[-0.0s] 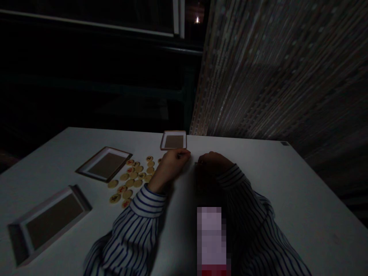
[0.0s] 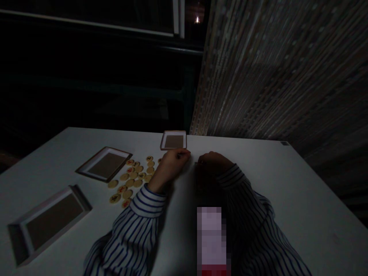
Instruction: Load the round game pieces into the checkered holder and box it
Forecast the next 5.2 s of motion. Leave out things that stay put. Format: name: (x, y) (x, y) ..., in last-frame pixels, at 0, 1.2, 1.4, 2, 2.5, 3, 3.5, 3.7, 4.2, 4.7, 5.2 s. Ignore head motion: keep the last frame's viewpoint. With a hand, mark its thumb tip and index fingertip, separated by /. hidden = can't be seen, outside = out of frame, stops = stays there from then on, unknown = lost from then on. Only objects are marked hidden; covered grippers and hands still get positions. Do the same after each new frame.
left hand: (190, 154)/(191, 155) (191, 152)/(192, 152) (192, 152)/(192, 151) (185, 146)/(185, 145) (186, 148)/(186, 147) (150, 152)/(151, 150) (112, 161)/(115, 158) (90, 167)/(96, 164) (89, 187)/(95, 181) (107, 201)/(116, 192) (112, 198)/(122, 188)
right hand: (199, 165)/(200, 165) (215, 151)/(212, 152) (214, 151)/(212, 152) (213, 151)/(211, 152) (209, 154)/(206, 152) (207, 155)/(203, 153) (206, 156)/(201, 152) (199, 159)/(195, 155) (178, 167)/(177, 165) (154, 179)/(157, 178) (132, 185)/(141, 185)

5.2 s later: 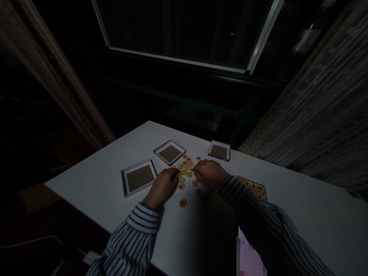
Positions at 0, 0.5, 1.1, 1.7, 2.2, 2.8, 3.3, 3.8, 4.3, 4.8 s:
round wooden game piece with red character: hidden hidden hidden (178, 171) (184, 172) (204, 175) (218, 176) (230, 173) (241, 171) (248, 166)
left hand: (178, 176)/(182, 172) (177, 177)/(183, 172) (179, 176)/(183, 173) (180, 173)/(182, 167) (186, 173)/(187, 168) (205, 177)/(206, 172) (221, 179)/(220, 175) (233, 177)/(233, 174) (243, 174)/(243, 171) (252, 169)/(251, 166)
right hand: (196, 172)/(198, 174) (193, 173)/(195, 175) (195, 172)/(196, 173) (201, 174)/(203, 176) (213, 178)/(211, 178) (240, 182)/(236, 185) (253, 182)/(246, 181) (262, 181)/(255, 178) (264, 180)/(256, 175) (271, 180)/(263, 174)

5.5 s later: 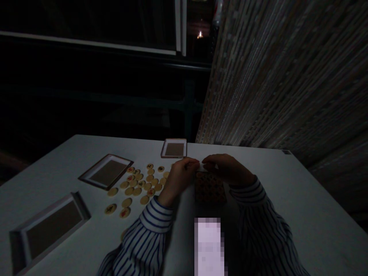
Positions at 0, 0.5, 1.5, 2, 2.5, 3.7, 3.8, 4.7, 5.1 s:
round wooden game piece with red character: (195, 165) (197, 166) (199, 164) (206, 167) hidden hidden hidden hidden hidden
left hand: (198, 165)/(199, 164) (196, 161)/(198, 164) (197, 163)/(198, 163) (194, 166)/(196, 165) (196, 171)/(198, 172) (194, 172)/(197, 172) (194, 172)/(197, 172) (194, 174)/(199, 173) (196, 175)/(200, 175)
right hand: (205, 167)/(202, 165) (201, 169)/(200, 166) (199, 169)/(198, 165) (206, 170)/(205, 167) (207, 176)/(208, 173) (207, 175)/(207, 172) stops

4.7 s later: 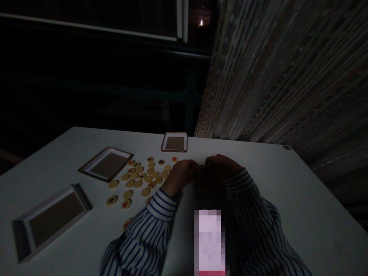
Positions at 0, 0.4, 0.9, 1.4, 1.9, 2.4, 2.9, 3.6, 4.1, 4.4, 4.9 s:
left hand: (195, 167)/(199, 167) (197, 168)/(201, 168) (197, 170)/(201, 171) (198, 170)/(201, 171) (193, 165)/(195, 167) (192, 163)/(193, 166) (180, 162)/(182, 164) (125, 170)/(130, 167) (111, 175)/(116, 173) (109, 176)/(115, 177) (112, 173)/(118, 168)
right hand: (208, 170)/(207, 165) (207, 170)/(206, 167) (208, 170)/(206, 167) (207, 170)/(205, 168) (211, 161)/(208, 160) (208, 159)/(207, 160) (202, 159)/(202, 161) (171, 159)/(173, 160) (142, 162)/(146, 161) (132, 165)/(137, 163) (125, 167)/(132, 164)

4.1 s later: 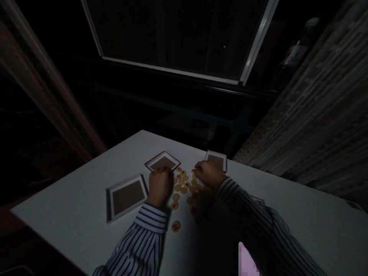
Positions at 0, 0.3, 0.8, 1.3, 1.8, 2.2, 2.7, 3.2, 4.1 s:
round wooden game piece with printed character: hidden hidden (179, 170) (179, 170) (181, 170) (181, 166) (185, 171) (191, 176) (226, 185)
left hand: (171, 174)/(171, 173) (168, 174)/(170, 176) (171, 172)/(173, 170) (170, 172)/(172, 169) (169, 173)/(172, 168) (169, 172)/(172, 167) (179, 170)/(181, 166) (190, 174)/(192, 172) (227, 184)/(229, 182)
right hand: (195, 170)/(195, 170) (186, 170)/(187, 169) (178, 170)/(181, 169) (178, 171)/(180, 169) (178, 171)/(181, 169) (181, 168)/(181, 166) (184, 173)/(184, 170) (192, 180)/(189, 175) (224, 192)/(222, 182)

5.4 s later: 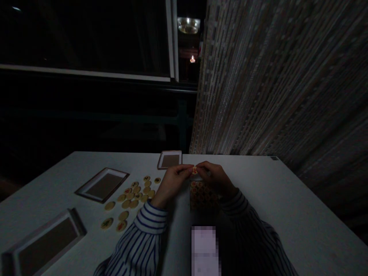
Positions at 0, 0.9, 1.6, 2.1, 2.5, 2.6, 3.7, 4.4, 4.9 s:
round wooden game piece with printed character: (194, 169) (196, 170) (201, 173) (208, 178) hidden hidden hidden hidden hidden
left hand: (193, 169)/(195, 166) (194, 169)/(194, 169) (195, 173)/(196, 172) (192, 177)/(193, 177) (191, 180)/(192, 178) stops
right hand: (197, 170)/(194, 169) (197, 177)/(193, 170) (201, 177)/(198, 172) (208, 181)/(207, 180) (209, 184)/(209, 182) (209, 184)/(209, 183) (209, 183)/(208, 183) stops

